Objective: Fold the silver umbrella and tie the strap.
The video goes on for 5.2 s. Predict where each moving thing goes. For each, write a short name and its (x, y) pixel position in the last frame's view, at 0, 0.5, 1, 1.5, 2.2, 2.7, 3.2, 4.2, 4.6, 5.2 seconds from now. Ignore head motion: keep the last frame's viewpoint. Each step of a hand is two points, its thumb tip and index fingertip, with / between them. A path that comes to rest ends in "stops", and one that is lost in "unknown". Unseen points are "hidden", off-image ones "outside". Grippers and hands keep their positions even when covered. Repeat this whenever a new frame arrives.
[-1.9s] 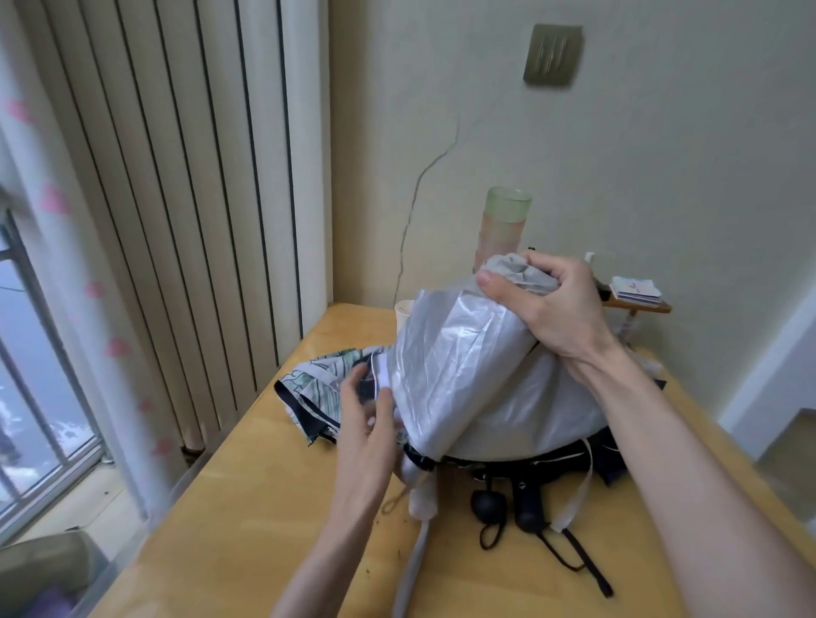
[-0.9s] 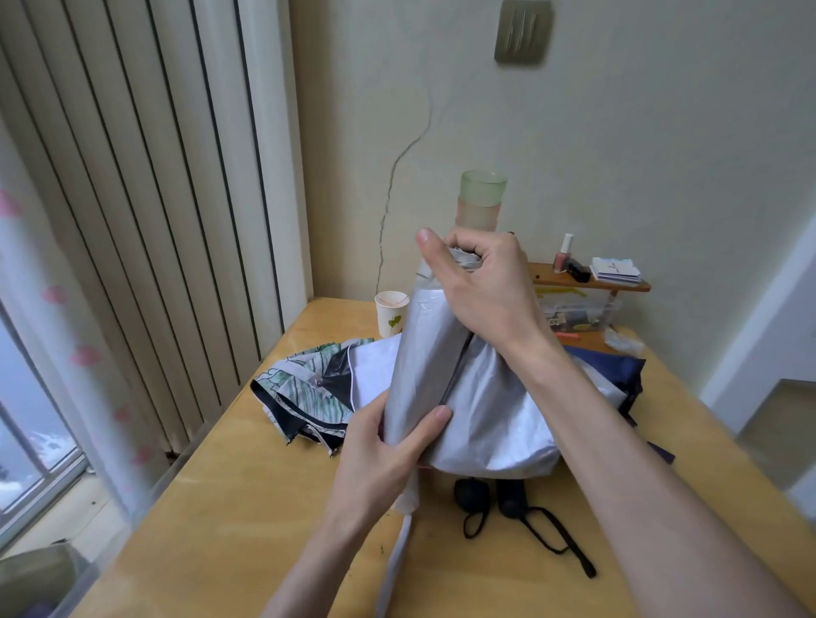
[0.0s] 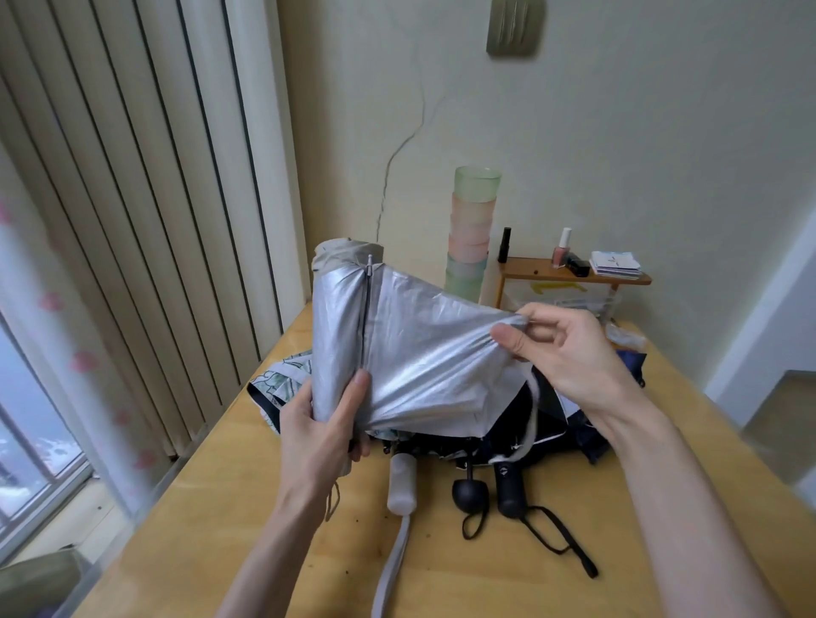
silver folding umbrella: (372, 357) (368, 359) (358, 355) (371, 322) (397, 289) (382, 310) (378, 321) (376, 333) (378, 326) (370, 331)
left hand: (362, 372)/(351, 402) (365, 373)/(359, 401) (362, 375)/(357, 397) (384, 337)/(380, 339) (423, 321)/(425, 323) (409, 325)/(397, 317) (406, 325)/(392, 315) (413, 333)/(381, 323) (424, 321)/(382, 309) (423, 313)/(403, 317)
right hand: (497, 333)/(494, 333) (479, 364)/(477, 349) (467, 379)/(466, 350) (474, 351)/(542, 307) (419, 396)/(426, 347) (424, 415)/(430, 382) (425, 410)/(419, 400) (438, 393)/(434, 391) (453, 387)/(436, 402) (443, 390)/(433, 387)

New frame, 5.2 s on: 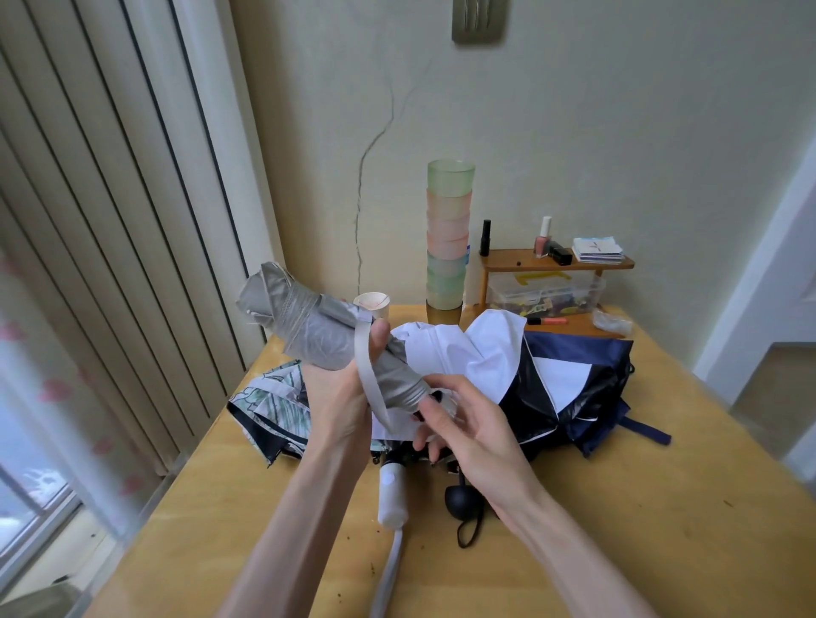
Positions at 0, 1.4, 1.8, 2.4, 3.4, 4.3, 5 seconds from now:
silver folding umbrella: (344, 342) (360, 350) (353, 343) (350, 348) (389, 366) (381, 364) (413, 357)
left hand: (396, 320)/(379, 324) (408, 334)/(398, 341) (405, 332)/(393, 341) (400, 331)/(405, 343) (431, 369)/(436, 378) (410, 333)/(414, 360) (443, 363)/(447, 358)
right hand: (426, 398)/(416, 394) (437, 396)/(425, 387) (430, 394)/(416, 394) (419, 389)/(405, 416) (425, 361)/(423, 353) (436, 347)/(424, 362) (456, 336)/(443, 337)

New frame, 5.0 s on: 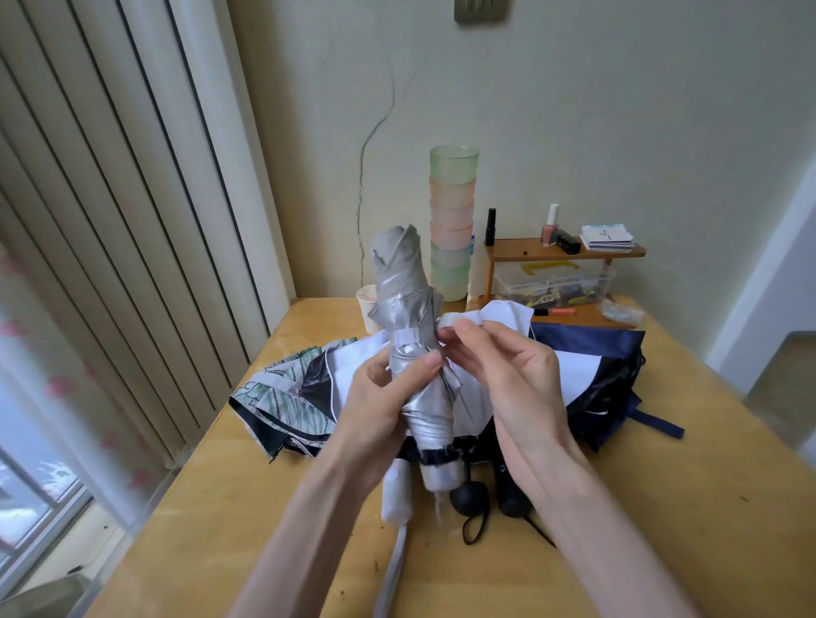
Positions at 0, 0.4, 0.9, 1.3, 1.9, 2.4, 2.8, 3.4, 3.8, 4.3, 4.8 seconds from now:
silver folding umbrella: (416, 350) (426, 350) (431, 344) (436, 334) (443, 325) (444, 324) (447, 323) (458, 332) (445, 339) (429, 320) (421, 322)
left hand: (447, 356)/(451, 351) (437, 339)/(449, 379) (442, 359)/(470, 369) (422, 325)/(457, 375) (447, 340)/(447, 325) (452, 340)/(445, 318) (450, 345)/(451, 322) (461, 326)/(470, 339) (434, 333)/(458, 334) (413, 317)/(411, 314) (397, 315)/(397, 324)
right hand: (460, 329)/(446, 329) (472, 329)/(459, 340) (486, 324)/(476, 334) (508, 325)/(498, 333) (469, 329)/(468, 339) (469, 325)/(470, 334) (470, 325)/(474, 313) (466, 332)/(451, 329) (463, 327)/(445, 317) (429, 360)/(438, 335) (442, 341)/(440, 334)

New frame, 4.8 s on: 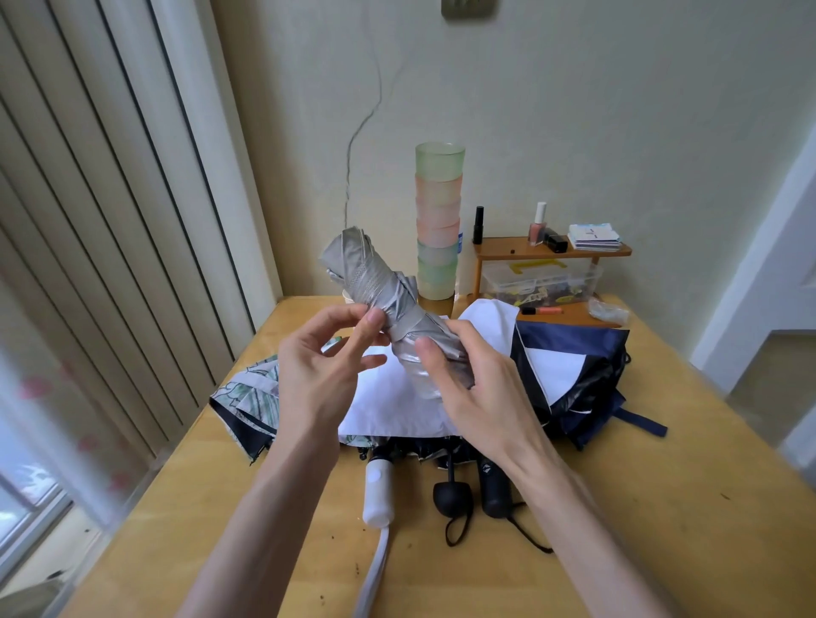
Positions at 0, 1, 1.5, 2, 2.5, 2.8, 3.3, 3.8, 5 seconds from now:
silver folding umbrella: (402, 321) (398, 317) (416, 300) (420, 293) (420, 294) (395, 303) (415, 306) (425, 296) (384, 314)
left hand: (377, 313)/(378, 323) (360, 296)/(356, 317) (431, 320)/(416, 337) (438, 335)/(416, 351) (425, 343)/(414, 356) (394, 318)/(406, 320) (412, 314)/(398, 320) (420, 330)/(426, 346) (352, 287)/(356, 314)
right hand: (422, 340)/(421, 333) (395, 369)/(410, 326) (427, 343)/(420, 326) (413, 390)/(439, 302) (417, 375)/(431, 311) (397, 374)/(410, 306) (462, 319)/(433, 296) (465, 314)/(445, 298) (420, 338)/(416, 327)

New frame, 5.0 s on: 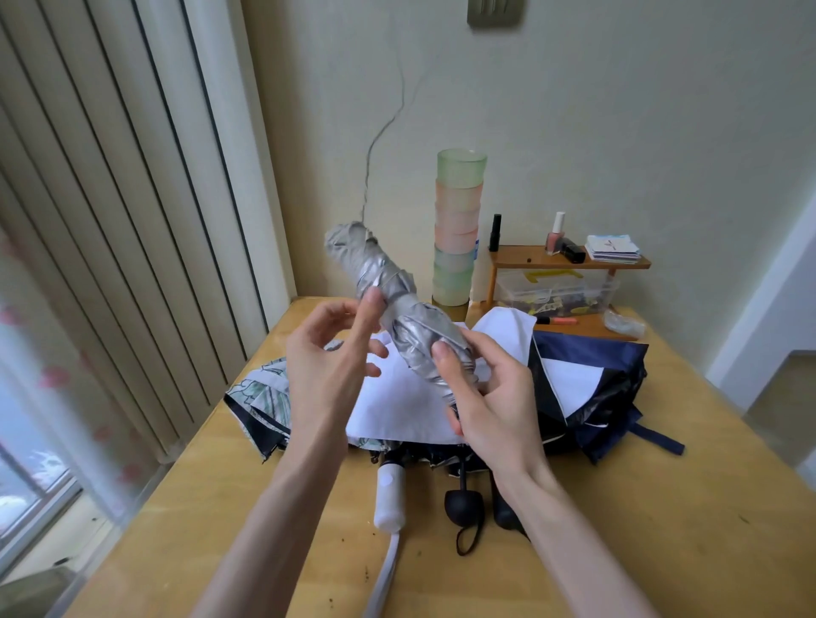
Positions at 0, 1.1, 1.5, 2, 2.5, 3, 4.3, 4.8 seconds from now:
silver folding umbrella: (405, 319) (421, 322) (440, 322) (428, 329) (418, 334) (413, 327) (414, 337) (428, 320)
left hand: (375, 291)/(377, 317) (412, 336)/(395, 324) (422, 331)/(428, 343) (414, 329)/(418, 340) (387, 317)/(404, 329) (391, 307)/(384, 316) (382, 306)/(391, 312) (426, 337)/(420, 360)
right hand: (441, 345)/(437, 333) (437, 340)/(428, 335) (461, 335)/(444, 329) (452, 340)/(428, 343) (437, 350)/(425, 344) (411, 366)/(422, 337) (436, 348)/(398, 363) (424, 355)/(414, 345)

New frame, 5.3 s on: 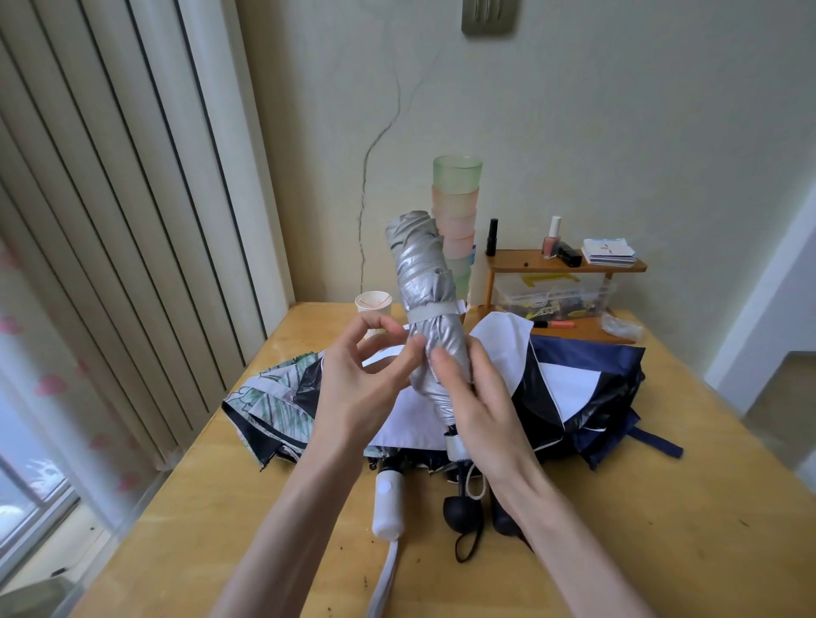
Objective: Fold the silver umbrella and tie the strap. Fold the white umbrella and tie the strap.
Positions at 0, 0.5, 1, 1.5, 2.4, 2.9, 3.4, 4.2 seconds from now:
silver folding umbrella: (433, 321) (408, 335) (401, 345) (420, 334) (492, 394) (525, 382) (659, 428) (674, 459)
left hand: (421, 340)/(405, 342) (394, 312)/(378, 327) (366, 317)/(368, 323) (424, 336)/(426, 333) (461, 353)/(450, 376) (449, 378)/(442, 362) (420, 432)/(436, 425) (419, 389)/(365, 410)
right hand: (435, 350)/(422, 344) (402, 382)/(414, 352) (414, 368)/(415, 345) (412, 380)/(425, 337) (477, 439)/(506, 378) (507, 418)/(523, 384) (644, 446)/(669, 431) (432, 383)/(475, 344)

